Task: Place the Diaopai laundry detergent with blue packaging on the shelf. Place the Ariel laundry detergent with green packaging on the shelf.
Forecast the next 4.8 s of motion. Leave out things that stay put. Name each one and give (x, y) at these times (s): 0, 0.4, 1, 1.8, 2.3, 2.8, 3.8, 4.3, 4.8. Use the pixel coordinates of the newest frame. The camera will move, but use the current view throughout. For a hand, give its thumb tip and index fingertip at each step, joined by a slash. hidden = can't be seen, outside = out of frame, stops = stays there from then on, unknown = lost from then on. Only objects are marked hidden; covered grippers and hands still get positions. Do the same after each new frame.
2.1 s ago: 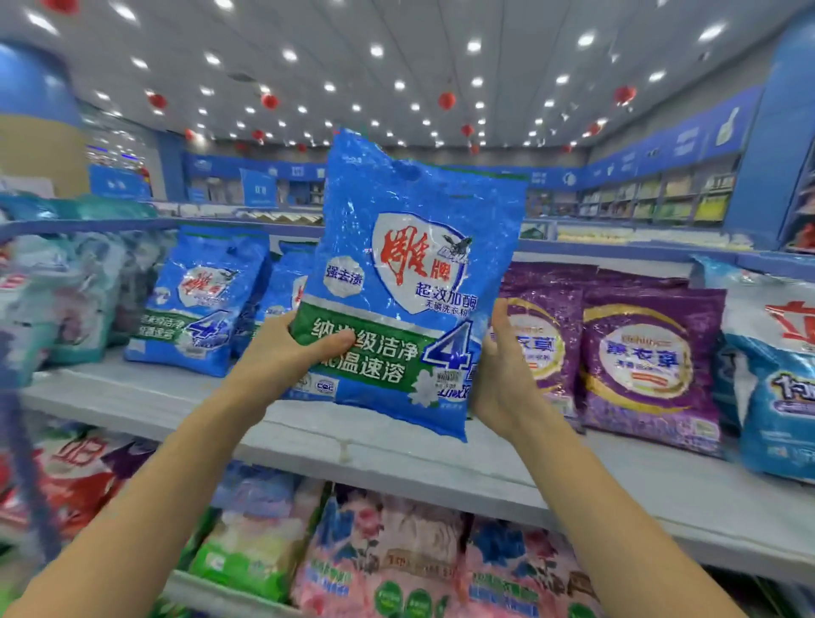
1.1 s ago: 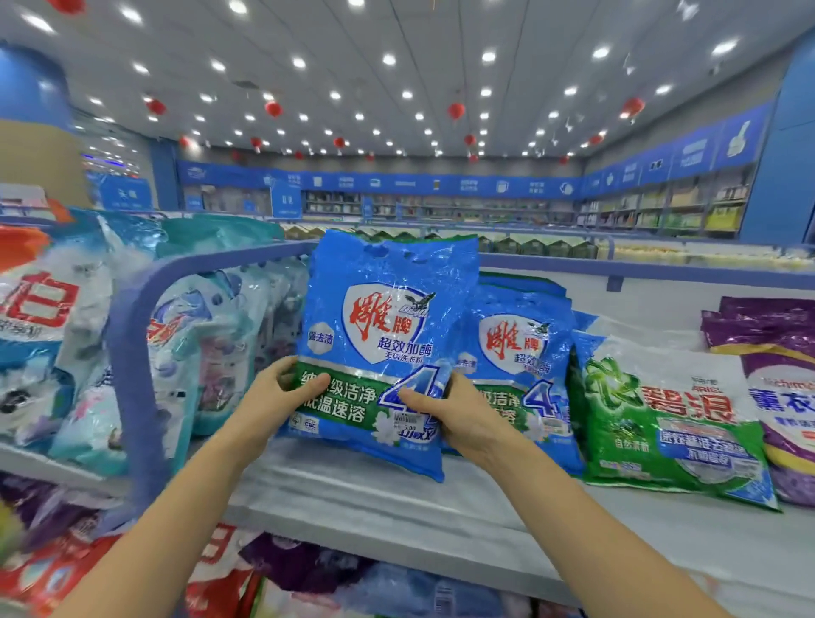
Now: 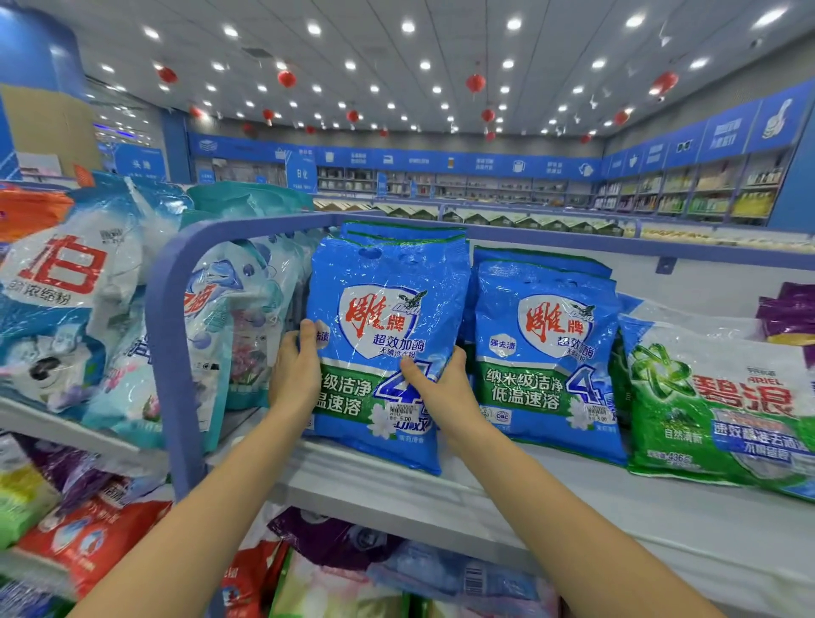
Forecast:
left hand: (304, 316)/(314, 328) (334, 332)/(302, 307) (531, 417)/(519, 389) outside outside outside outside unknown
right hand: (402, 352)/(437, 339) (500, 364)/(521, 326) outside unknown

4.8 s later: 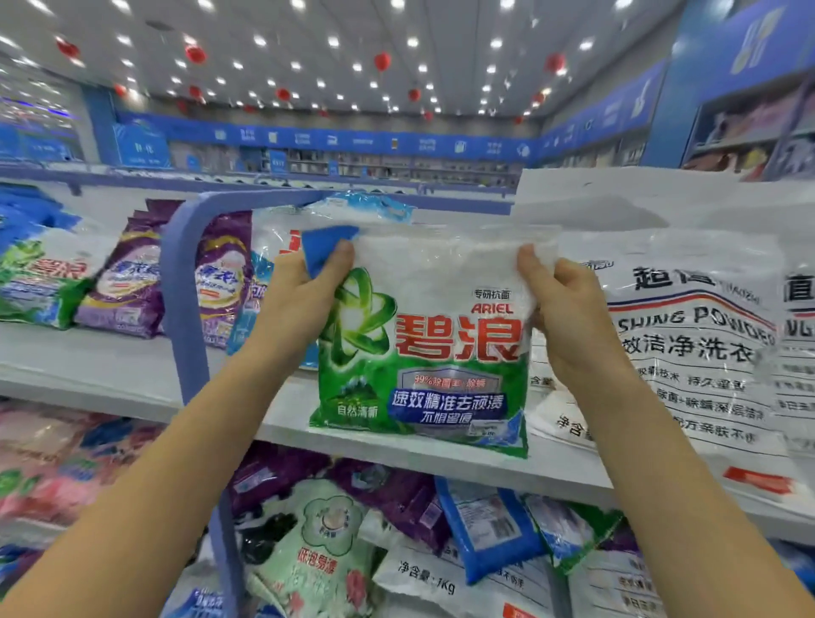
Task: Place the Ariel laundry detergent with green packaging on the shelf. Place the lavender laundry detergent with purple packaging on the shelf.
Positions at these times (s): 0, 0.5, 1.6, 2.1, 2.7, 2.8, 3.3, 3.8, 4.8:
green and white Ariel detergent bag: (429, 342) (431, 353) (80, 422) outside outside outside outside (11, 280) outside
left hand: (346, 235)/(353, 269) (400, 379)/(392, 362) outside/(72, 467) outside outside outside outside outside outside
right hand: (519, 245)/(497, 265) (506, 273)/(500, 291) (141, 242)/(156, 289) outside outside outside outside/(18, 280) outside/(36, 281) outside

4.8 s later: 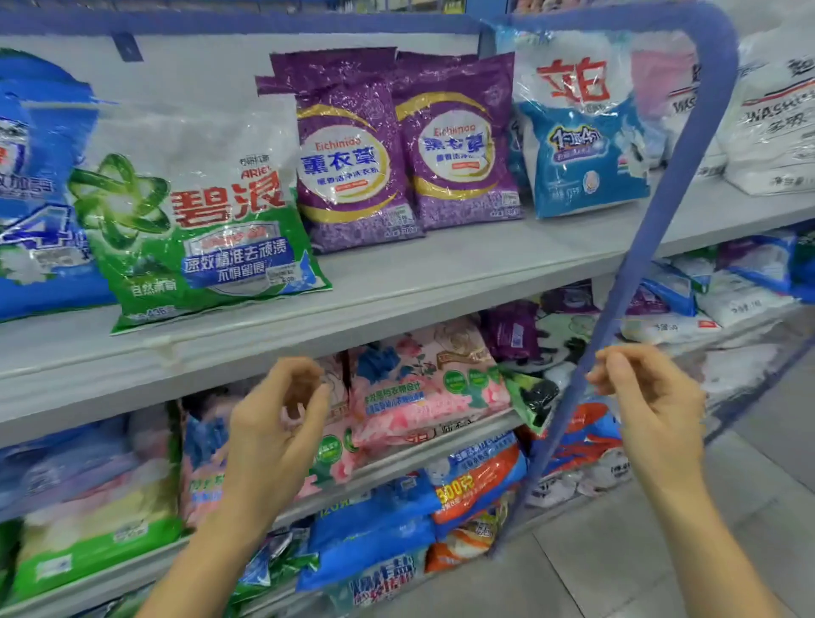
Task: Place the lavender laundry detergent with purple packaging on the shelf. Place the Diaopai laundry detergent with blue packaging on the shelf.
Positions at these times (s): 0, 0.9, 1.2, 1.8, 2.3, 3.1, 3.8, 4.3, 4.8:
purple lavender detergent bag: (512, 329) (517, 323) (519, 326) (533, 330) (552, 279) (394, 136) (374, 161) (383, 165) (383, 165)
left hand: (330, 386)/(330, 378) (447, 376)/(424, 359) (447, 375)/(424, 357) (465, 375)/(427, 358) (556, 343)/(520, 324) (368, 178)/(368, 157) (347, 176)/(326, 151) (351, 245)/(351, 235) (584, 365)/(571, 358)
right hand: (608, 347)/(594, 360) (481, 333)/(483, 319) (482, 316)/(480, 322) (555, 315)/(547, 317) (620, 221)/(601, 228) (455, 43)/(431, 66) (418, 223)/(428, 170) (674, 224)/(669, 211) outside

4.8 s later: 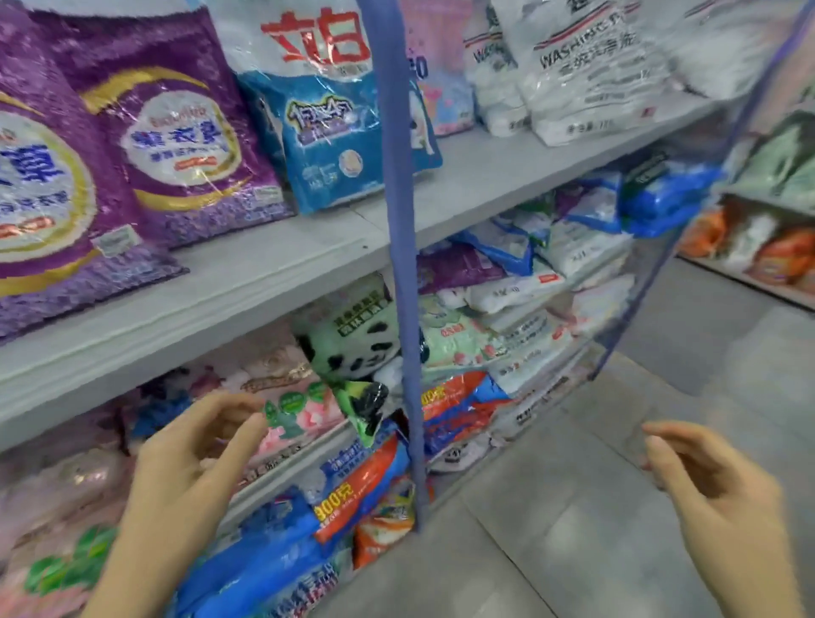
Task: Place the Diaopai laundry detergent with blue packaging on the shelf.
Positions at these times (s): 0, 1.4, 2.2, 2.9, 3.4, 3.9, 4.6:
blue Diaopai detergent bag: (499, 245) (541, 229) (556, 213) (572, 243) (574, 237) (575, 133) (447, 292)
left hand: (287, 416)/(275, 409) (499, 272)/(500, 269) (556, 284)/(540, 285) (582, 264)/(529, 288) (600, 265)/(540, 272) (555, 195)/(551, 171) (508, 355)/(494, 361)
right hand: (642, 424)/(640, 428) (534, 245)/(524, 229) (550, 213)/(538, 207) (628, 229)/(580, 232) (579, 220)/(567, 214) (651, 41)/(576, 49) (434, 97)/(447, 96)

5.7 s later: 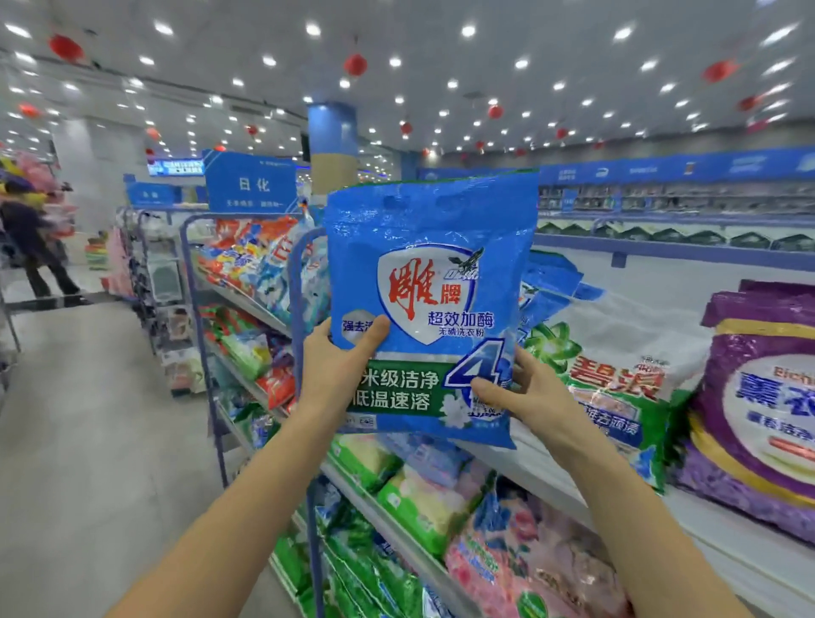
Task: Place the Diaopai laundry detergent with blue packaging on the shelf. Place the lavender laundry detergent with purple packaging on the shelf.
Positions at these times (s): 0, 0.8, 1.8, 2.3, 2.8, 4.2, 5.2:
blue Diaopai detergent bag: (427, 310) (482, 290) (483, 312) (492, 319) stops
purple lavender detergent bag: hidden hidden (310, 367) (310, 367) (310, 367) (309, 380) (288, 353)
left hand: (384, 317)/(374, 318) (436, 280)/(429, 284) (433, 338)/(436, 299) (352, 332)/(361, 319) (295, 452)/(301, 447) (343, 432)/(353, 406) (319, 367)/(340, 381)
right hand: (469, 382)/(474, 349) (471, 332)/(486, 321) (463, 358)/(483, 321) (432, 363)/(434, 345) (367, 461)/(375, 449) (362, 421)/(365, 399) (370, 349)/(367, 345)

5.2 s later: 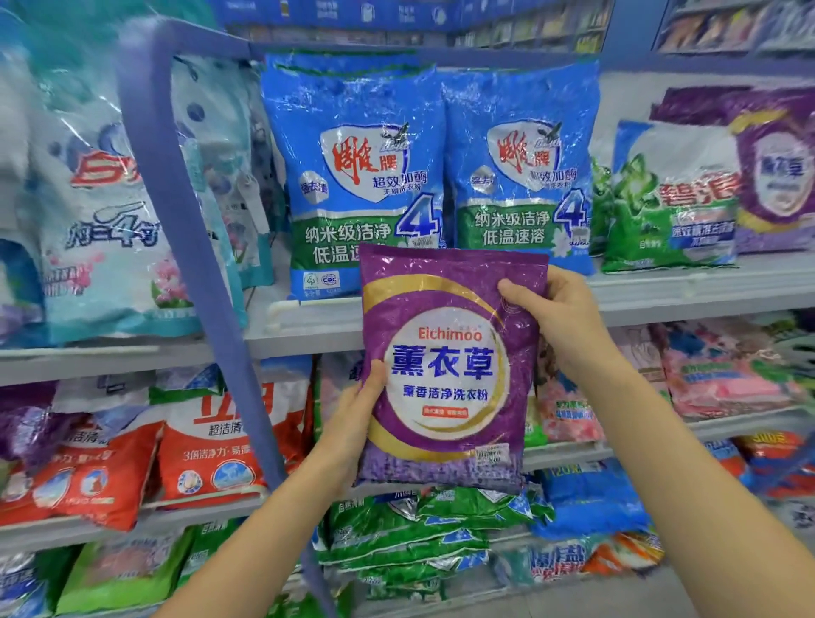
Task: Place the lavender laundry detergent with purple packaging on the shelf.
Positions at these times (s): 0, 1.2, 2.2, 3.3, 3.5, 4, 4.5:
purple lavender detergent bag: (446, 370) outside outside outside outside outside outside
left hand: (387, 364)/(413, 363) outside outside outside outside outside outside
right hand: (496, 279)/(494, 275) outside outside outside outside outside outside

